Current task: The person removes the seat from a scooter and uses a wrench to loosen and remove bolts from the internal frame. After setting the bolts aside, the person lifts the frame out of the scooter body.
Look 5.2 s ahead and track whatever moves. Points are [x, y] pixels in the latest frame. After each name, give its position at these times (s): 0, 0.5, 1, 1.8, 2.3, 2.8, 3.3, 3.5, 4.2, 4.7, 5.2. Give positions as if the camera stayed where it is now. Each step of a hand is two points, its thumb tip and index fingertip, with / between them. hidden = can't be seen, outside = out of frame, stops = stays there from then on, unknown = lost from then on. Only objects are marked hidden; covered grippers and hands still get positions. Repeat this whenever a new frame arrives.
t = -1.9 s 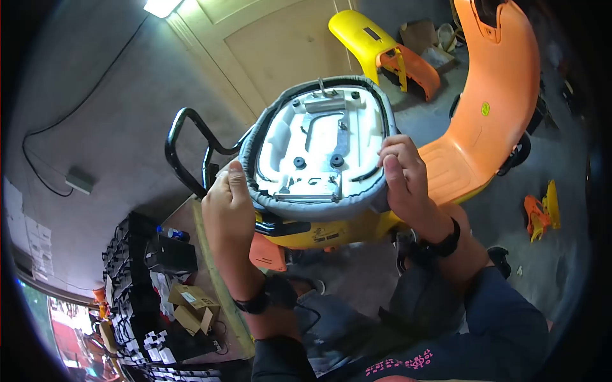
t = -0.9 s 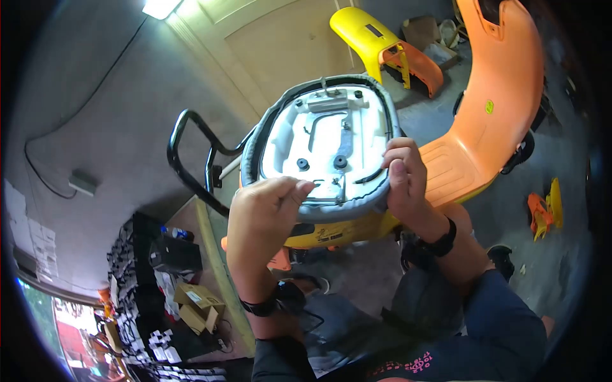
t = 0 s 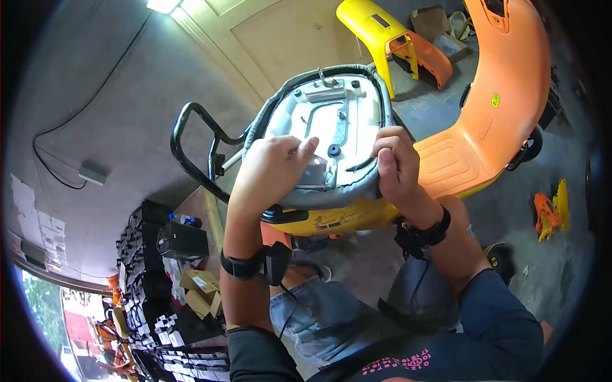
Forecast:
grey scooter seat with white underside: [321, 134] [320, 134] [318, 136] [316, 133] [308, 134] [305, 134] stops
dark metal wrench: [369, 161] [369, 162] [365, 161] [350, 164] [413, 164] [411, 179] [386, 177] [378, 188] [336, 104] [338, 119] [339, 120]
left hand: [314, 141]/[295, 161] [294, 152]/[292, 149] [291, 164]/[290, 171] [272, 156]/[275, 172] [243, 152]/[245, 179] [392, 214]/[367, 212] [368, 205]/[349, 213] [361, 198]/[340, 211] [274, 156]/[264, 178] [264, 160]/[262, 176] [263, 157]/[263, 173]
right hand: [381, 149]/[377, 152] [379, 149]/[377, 152] [382, 151]/[375, 151] [364, 161]/[356, 156] [438, 110]/[432, 125] [448, 113]/[451, 142] [398, 153]/[400, 149] [373, 185]/[374, 171] [341, 100]/[352, 98] [341, 125]/[348, 118] [343, 126]/[350, 118]

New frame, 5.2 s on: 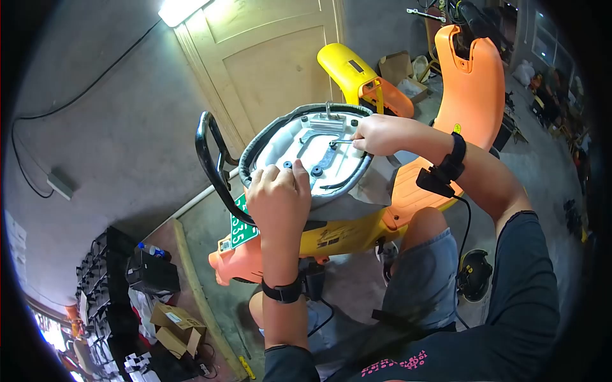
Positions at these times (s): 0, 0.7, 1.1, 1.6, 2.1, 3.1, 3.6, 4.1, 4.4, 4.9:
dark metal wrench: [348, 142] [350, 143] [349, 139] [345, 137] [342, 136] [350, 128] [338, 127] [320, 133] [297, 154] [358, 145]
left hand: [297, 163]/[291, 180] [364, 182]/[338, 182] [360, 183]/[337, 189] [359, 181]/[341, 189] [360, 181]/[343, 186] [358, 184]/[336, 192] [355, 186]/[336, 191] [353, 187]/[336, 192] [354, 190]/[337, 192] [356, 184]/[337, 190]
right hand: [354, 146]/[355, 142] [348, 152]/[360, 146] [355, 144]/[353, 140] [353, 140]/[353, 135] [350, 137]/[348, 133] [354, 112]/[358, 108] [328, 108]/[332, 100] [292, 119]/[286, 114] [300, 161]/[294, 156] [386, 148]/[379, 144]

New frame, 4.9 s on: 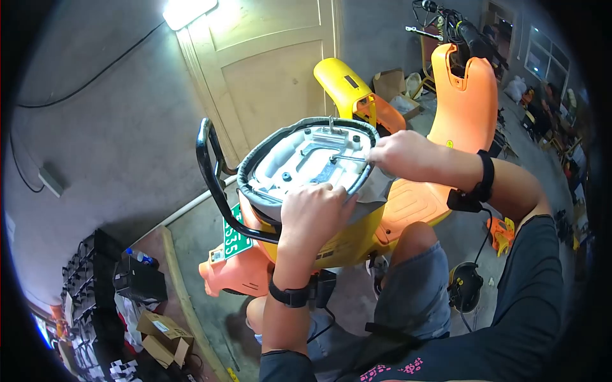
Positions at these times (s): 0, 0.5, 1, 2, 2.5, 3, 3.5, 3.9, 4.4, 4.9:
dark metal wrench: [356, 159] [350, 142] [331, 140] [355, 157] [343, 138] [318, 143] [341, 182] [358, 152] [346, 139] [322, 140]
right hand: [383, 163]/[376, 159] [353, 122]/[367, 124] [321, 113]/[324, 112] [380, 163]/[371, 159] [342, 115]/[353, 118] [291, 128]/[292, 122] [339, 174]/[334, 166] [392, 151]/[378, 152] [354, 122]/[356, 118] [304, 123]/[306, 122]

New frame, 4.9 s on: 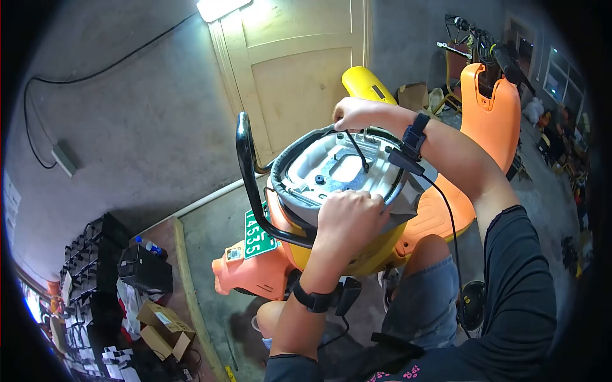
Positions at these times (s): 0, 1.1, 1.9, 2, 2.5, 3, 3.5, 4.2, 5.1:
grey scooter seat with white underside: [339, 173] [347, 174] [359, 165] [361, 167] [350, 171] [346, 170] [344, 171] hidden [344, 172]
dark metal wrench: [356, 147] [390, 169] [385, 155] [381, 154] [354, 150] [371, 154] [390, 160] [361, 143] [382, 186]
right hand: [340, 129]/[341, 127] [413, 177]/[408, 171] [405, 143]/[409, 144] [399, 141]/[405, 141] [345, 126]/[340, 128] [341, 164]/[334, 161] [419, 162]/[413, 158] [351, 122]/[356, 121] [392, 183]/[383, 178]

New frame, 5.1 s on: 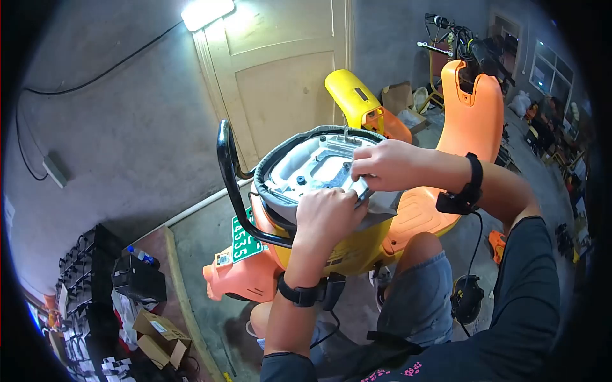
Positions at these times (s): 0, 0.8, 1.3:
dark metal wrench: [361, 185] [354, 148] [298, 157]
right hand: [371, 182]/[362, 178] [369, 136]/[372, 135] [299, 165]/[295, 163]

